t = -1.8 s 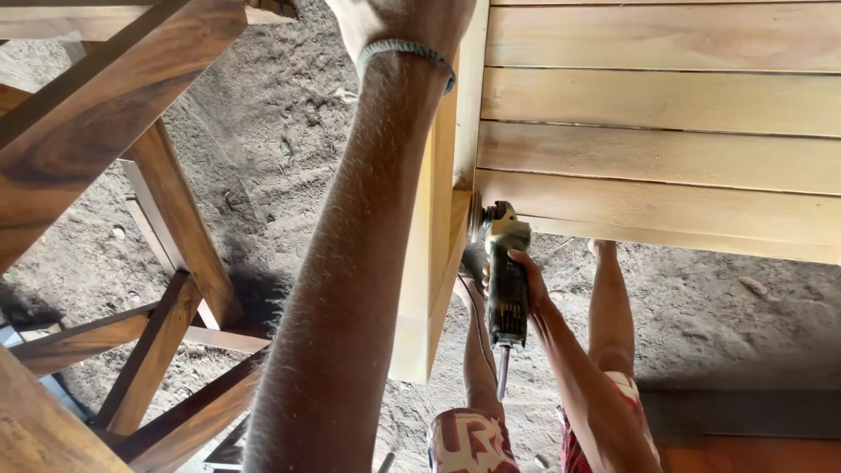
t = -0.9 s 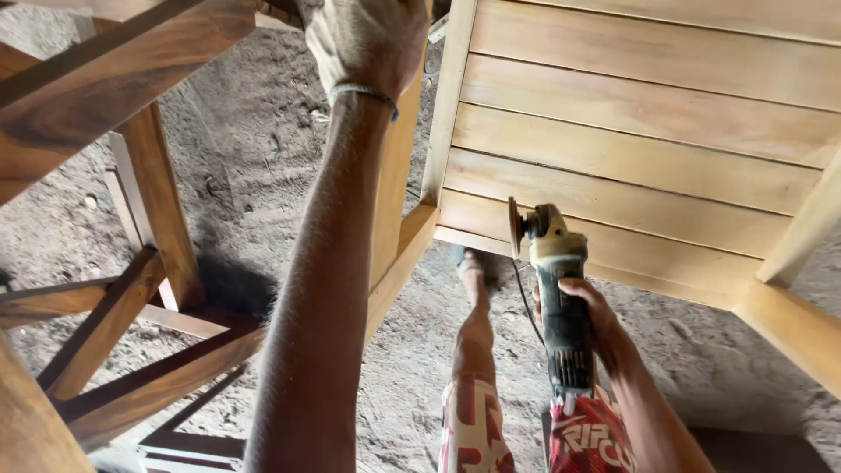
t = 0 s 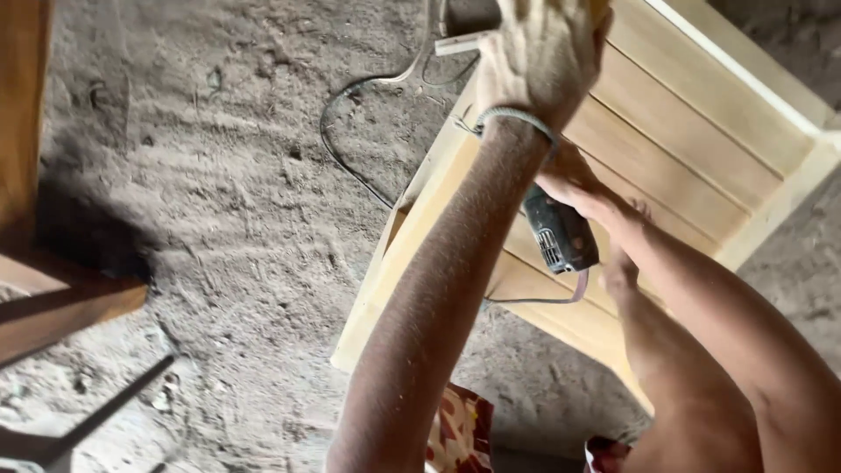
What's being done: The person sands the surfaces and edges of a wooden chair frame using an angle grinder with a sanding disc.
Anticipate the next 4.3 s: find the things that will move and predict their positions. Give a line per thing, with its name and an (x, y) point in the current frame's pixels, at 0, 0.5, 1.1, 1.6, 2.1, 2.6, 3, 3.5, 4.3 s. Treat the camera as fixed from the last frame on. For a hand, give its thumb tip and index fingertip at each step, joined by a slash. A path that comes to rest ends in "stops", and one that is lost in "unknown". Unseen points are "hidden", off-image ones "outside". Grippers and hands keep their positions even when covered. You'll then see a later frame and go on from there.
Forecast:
angle grinder with sanding disc: (552, 221) (487, 141) (516, 158) (509, 170) (494, 198) (491, 247) (497, 254) (499, 259) (506, 258)
light wooden slatted chair frame: (618, 184) (515, 131) stops
left hand: (600, 13)/outside (637, 61)/(574, 21) (496, 168)/(501, 148) (490, 179)/(493, 163) (491, 206)/(476, 198) (515, 251)/(486, 248) (520, 256)/(483, 252) (522, 261)/(481, 253) (530, 261)/(485, 256)
right hand: (521, 173)/(530, 167) (497, 142)/(503, 110) (494, 181)/(505, 143) (497, 183)/(503, 152) (478, 204)/(473, 194) (487, 244)/(474, 249) (489, 250)/(472, 251) (489, 253)/(475, 258) (497, 252)/(482, 257)

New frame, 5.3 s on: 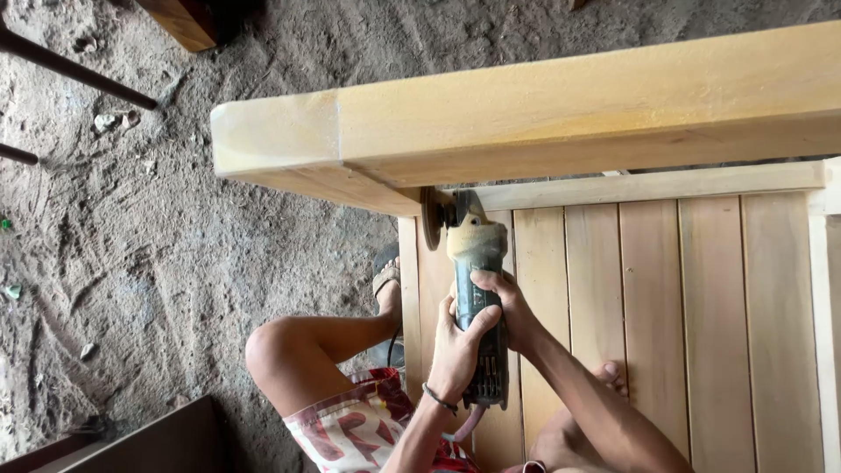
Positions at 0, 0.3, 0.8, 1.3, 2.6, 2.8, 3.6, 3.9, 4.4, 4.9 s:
angle grinder with sanding disc: (478, 289) (477, 299) (480, 298) (481, 289) (480, 267) (481, 275) (481, 290) (484, 296) (516, 262) (496, 267)
left hand: (493, 310)/(466, 292) (497, 331)/(461, 292) (499, 328)/(466, 299) (498, 316)/(467, 286) (496, 267)/(467, 262) (496, 284)/(468, 277) (496, 307)/(465, 284) (498, 307)/(471, 298) (497, 255)/(514, 255) (480, 257)/(498, 258)
right hand: (476, 277)/(459, 285) (478, 293)/(457, 285) (481, 292)/(461, 296) (481, 278)/(461, 283) (483, 239)/(463, 248) (483, 255)/(464, 262) (485, 270)/(461, 284) (486, 276)/(467, 290) (483, 262)/(526, 244) (468, 260)/(505, 242)

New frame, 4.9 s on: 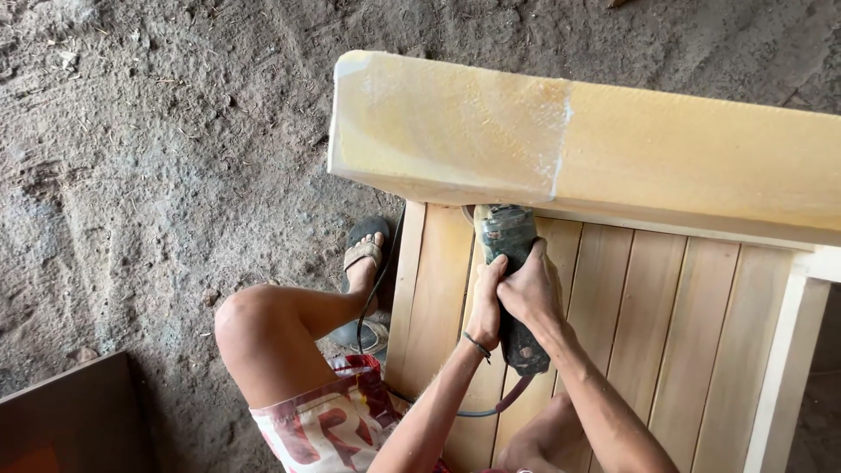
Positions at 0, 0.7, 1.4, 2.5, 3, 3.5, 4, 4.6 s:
angle grinder with sanding disc: (513, 276) (511, 275) (579, 289) (553, 281) (677, 326) (755, 324) (767, 291) (662, 300)
left hand: (498, 261)/(512, 264) (494, 259)/(513, 257) (566, 277)/(576, 280) (535, 262)/(551, 256) (665, 283)/(671, 283) (770, 290)/(750, 302) (803, 271)/(772, 286) (653, 285)/(650, 288)
right hand: (487, 264)/(527, 251) (483, 266)/(524, 254) (546, 281)/(593, 275) (528, 270)/(570, 254) (656, 287)/(702, 279) (752, 292)/(782, 309) (771, 269)/(787, 291) (662, 299)/(695, 297)

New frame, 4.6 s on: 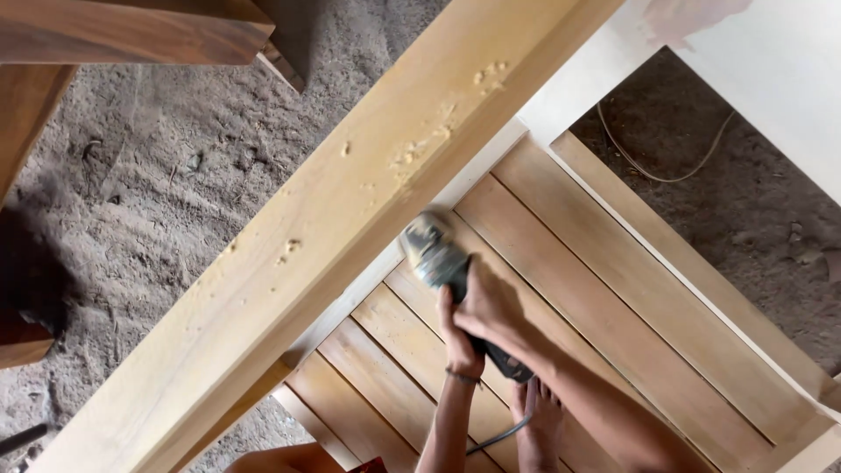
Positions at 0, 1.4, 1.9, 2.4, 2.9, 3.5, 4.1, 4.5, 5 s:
angle grinder with sanding disc: (460, 292) (394, 370) (502, 276) (397, 367) (368, 385) (439, 335) (570, 270) (630, 269) (597, 217)
left hand: (440, 293)/(463, 276) (379, 380)/(399, 350) (483, 263)/(504, 260) (380, 373)/(401, 344) (350, 392)/(367, 360) (410, 326)/(433, 303) (563, 262)/(571, 262) (647, 285)/(628, 264) (642, 260)/(552, 201)
right hand: (447, 302)/(472, 269) (378, 392)/(388, 352) (467, 280)/(494, 252) (375, 390)/(394, 347) (341, 411)/(358, 365) (402, 340)/(430, 303) (539, 267)/(583, 255) (612, 260)/(633, 249) (610, 212)/(577, 219)

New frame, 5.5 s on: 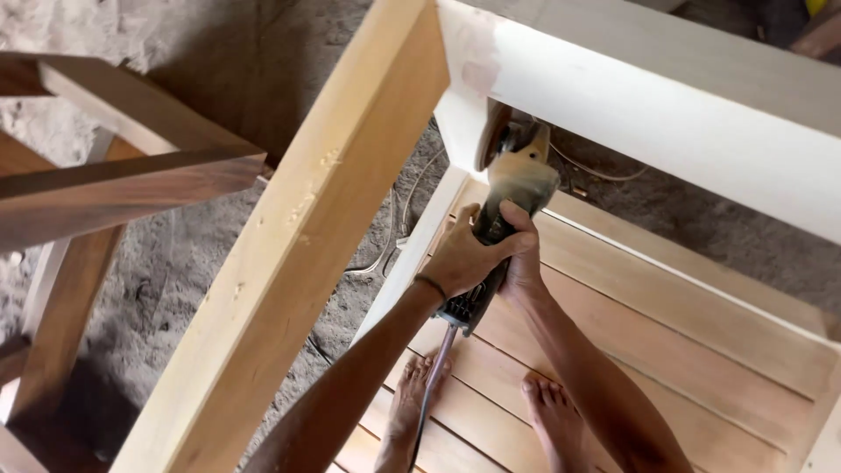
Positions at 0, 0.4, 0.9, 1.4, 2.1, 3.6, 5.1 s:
angle grinder with sanding disc: (505, 217) (502, 214) (492, 230) (492, 240) (508, 218) (506, 222) (542, 247)
left hand: (527, 239)/(478, 208) (521, 231)/(476, 196) (502, 260)/(480, 221) (502, 251)/(469, 227) (521, 225)/(480, 211) (523, 226)/(483, 208) (521, 244)/(548, 254)
right hand: (510, 204)/(489, 212) (509, 197)/(492, 190) (497, 223)/(481, 220) (498, 226)/(483, 228) (515, 204)/(497, 209) (518, 206)/(494, 210) (526, 236)/(546, 226)

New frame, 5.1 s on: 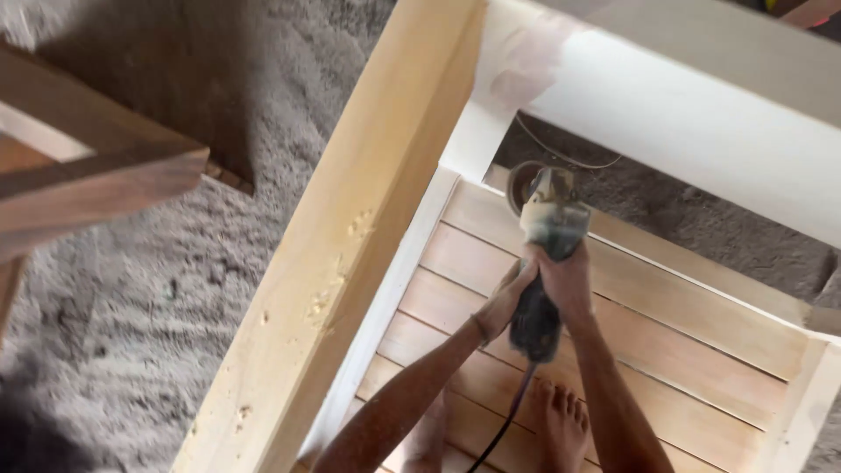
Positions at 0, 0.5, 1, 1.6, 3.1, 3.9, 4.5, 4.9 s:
angle grinder with sanding disc: (545, 256) (532, 238) (523, 233) (522, 235) (526, 252) (681, 330) (769, 345) (757, 363)
left hand: (526, 256)/(549, 261) (520, 232)/(536, 237) (510, 220)/(529, 228) (508, 224)/(526, 233) (518, 242)/(533, 249) (689, 308)/(681, 320) (797, 329)/(760, 339) (782, 348)/(741, 352)
right hand: (531, 247)/(547, 233) (503, 228)/(544, 221) (494, 222)/(532, 217) (492, 225)/(531, 219) (513, 244)/(545, 238) (678, 312)/(706, 322) (777, 328)/(788, 350) (763, 346)/(781, 369)

